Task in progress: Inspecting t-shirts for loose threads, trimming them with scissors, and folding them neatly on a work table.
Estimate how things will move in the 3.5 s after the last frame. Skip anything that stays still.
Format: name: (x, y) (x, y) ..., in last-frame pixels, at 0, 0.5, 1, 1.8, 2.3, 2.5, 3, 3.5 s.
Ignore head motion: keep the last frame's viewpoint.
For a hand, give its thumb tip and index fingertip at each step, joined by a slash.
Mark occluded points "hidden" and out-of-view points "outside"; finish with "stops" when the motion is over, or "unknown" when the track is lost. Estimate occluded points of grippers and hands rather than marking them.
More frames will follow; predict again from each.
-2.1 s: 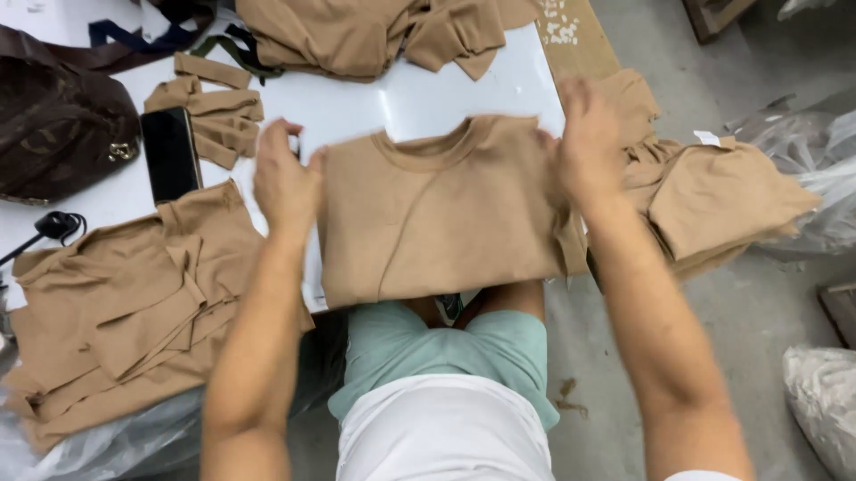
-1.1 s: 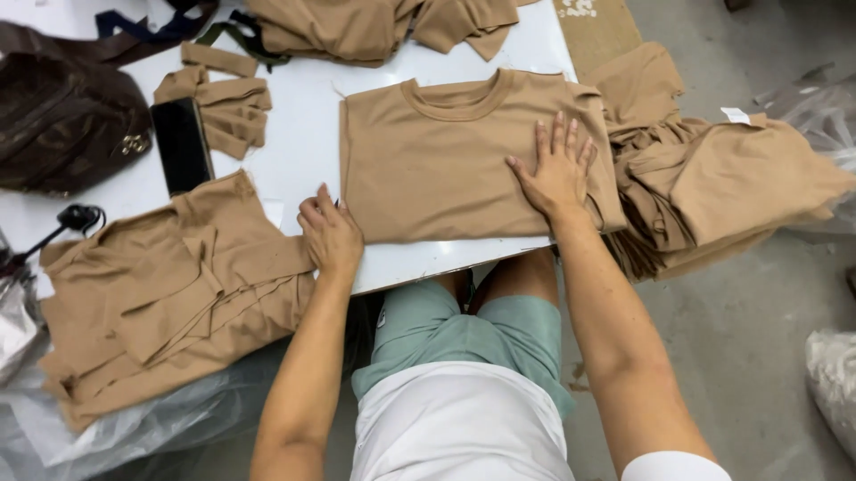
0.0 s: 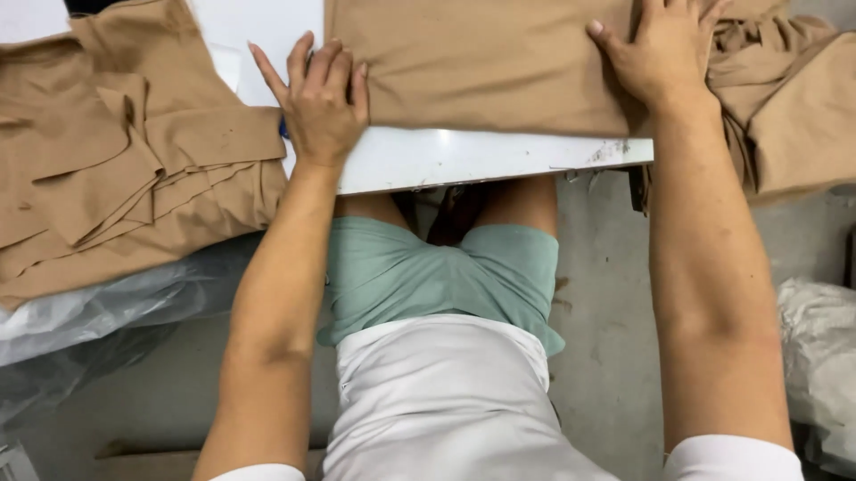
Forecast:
black smartphone: (91, 5) (91, 5) (91, 5) (91, 5) (91, 5) (91, 5) outside outside
left hand: (361, 66)/(353, 59) (359, 61)/(353, 51) (364, 72)/(357, 46) (375, 66)/(363, 46) (372, 67)/(359, 46) (374, 73)/(361, 57) outside (130, 1)/outside

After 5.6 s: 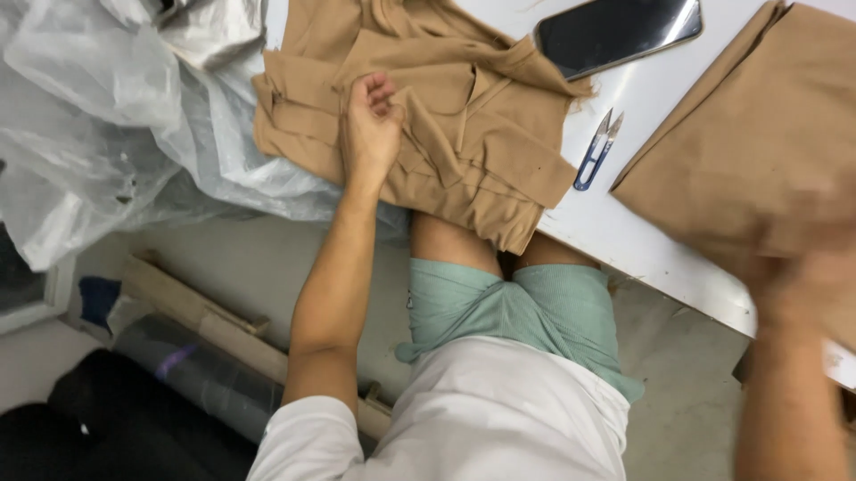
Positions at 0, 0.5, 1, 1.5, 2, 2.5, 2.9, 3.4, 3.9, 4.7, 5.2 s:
folded tan fabric band: (519, 160) (519, 160) (519, 160) (553, 217) (491, 249) (412, 139) (424, 132) (485, 138) (516, 139) (535, 153) (546, 144)
right hand: (746, 222)/(768, 209) (493, 206)/(518, 156) (490, 199)/(510, 153) (552, 243)/(538, 236) (552, 282)/(542, 274) (450, 175)/(448, 176) (437, 165)/(459, 154) (531, 187)/(517, 184) (552, 152)/(570, 149) (551, 181)/(555, 172) (557, 176)/(556, 161)

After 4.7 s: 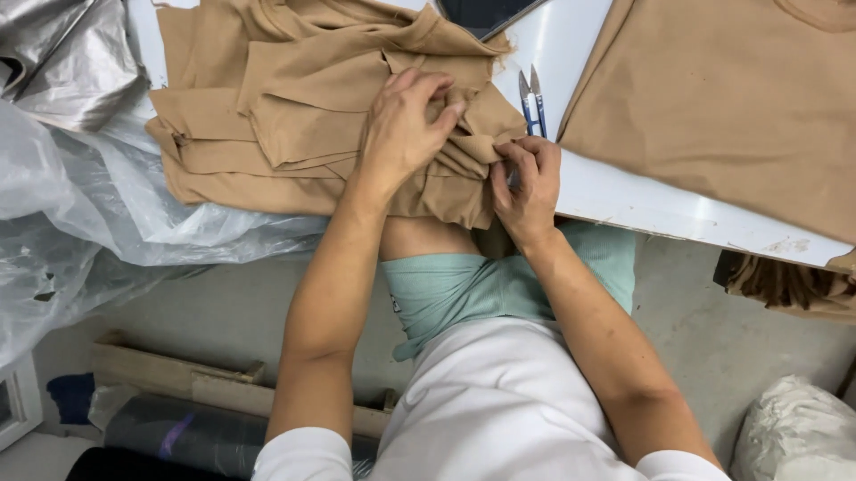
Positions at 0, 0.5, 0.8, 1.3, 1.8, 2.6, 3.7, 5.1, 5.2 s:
folded tan fabric band: (479, 131) (481, 117) (495, 142) (446, 152) (439, 146) (430, 154) (415, 165) (418, 163) (411, 159)
left hand: (458, 102)/(448, 81) (465, 74)/(458, 78) (473, 90)/(467, 80) (382, 128)/(375, 118) (383, 146)/(377, 144) (368, 138)/(362, 130) (376, 136)/(369, 140) (381, 150)/(362, 149) (374, 155)/(360, 157)
right hand: (502, 154)/(504, 145) (508, 148)/(502, 133) (531, 182)/(530, 180) (487, 177)/(500, 160) (475, 177)/(491, 164) (498, 181)/(489, 168) (459, 180)/(466, 176) (448, 187)/(452, 181) (450, 185)/(453, 180)

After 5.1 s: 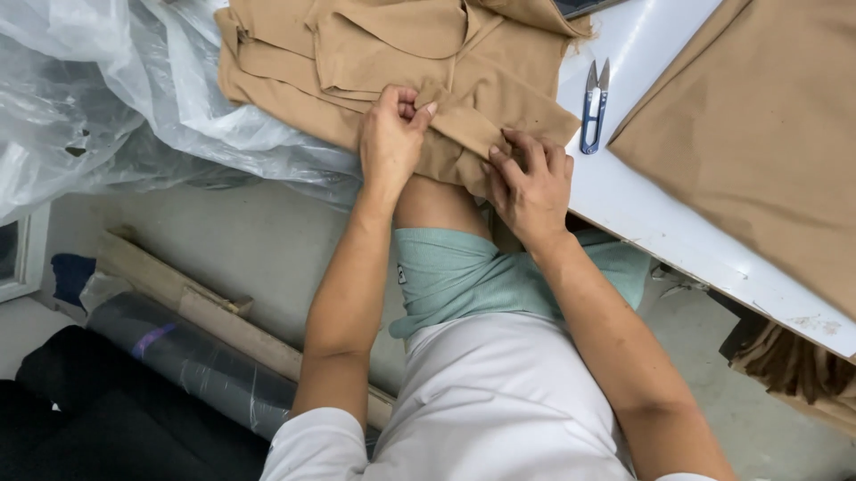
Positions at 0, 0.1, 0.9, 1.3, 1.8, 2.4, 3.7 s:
folded tan fabric band: (465, 130) (460, 124) (519, 100) stops
left hand: (433, 107)/(415, 101) (425, 109)/(411, 108) (403, 73)/(392, 32) (406, 51)/(386, 13) outside outside outside
right hand: (488, 160)/(494, 154) (490, 159)/(495, 154) (515, 150)/(517, 111) (532, 176)/(532, 154) (560, 186)/(558, 169) (564, 184)/(563, 170) (572, 179)/(568, 167)

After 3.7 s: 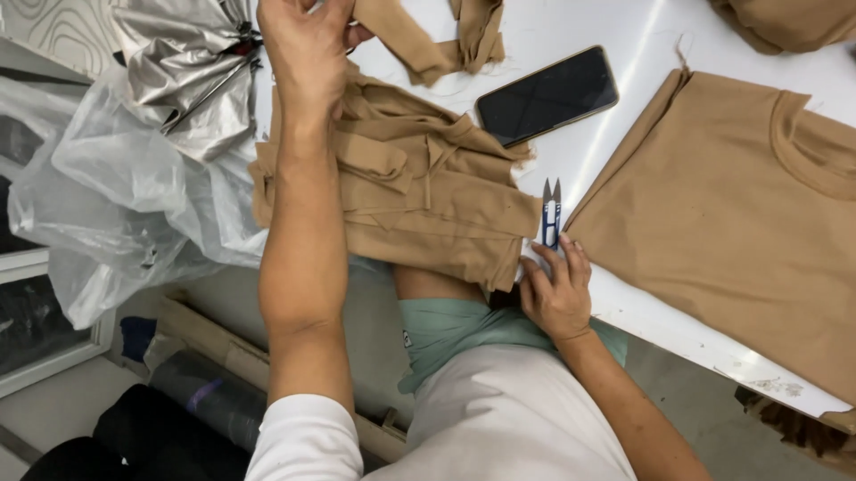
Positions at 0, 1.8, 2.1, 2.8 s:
narrow tan fabric strip: (404, 37) (415, 99) (486, 47) (398, 56)
left hand: outside/(340, 9) (405, 58)/(390, 73) (481, 0)/outside (383, 51)/(375, 56)

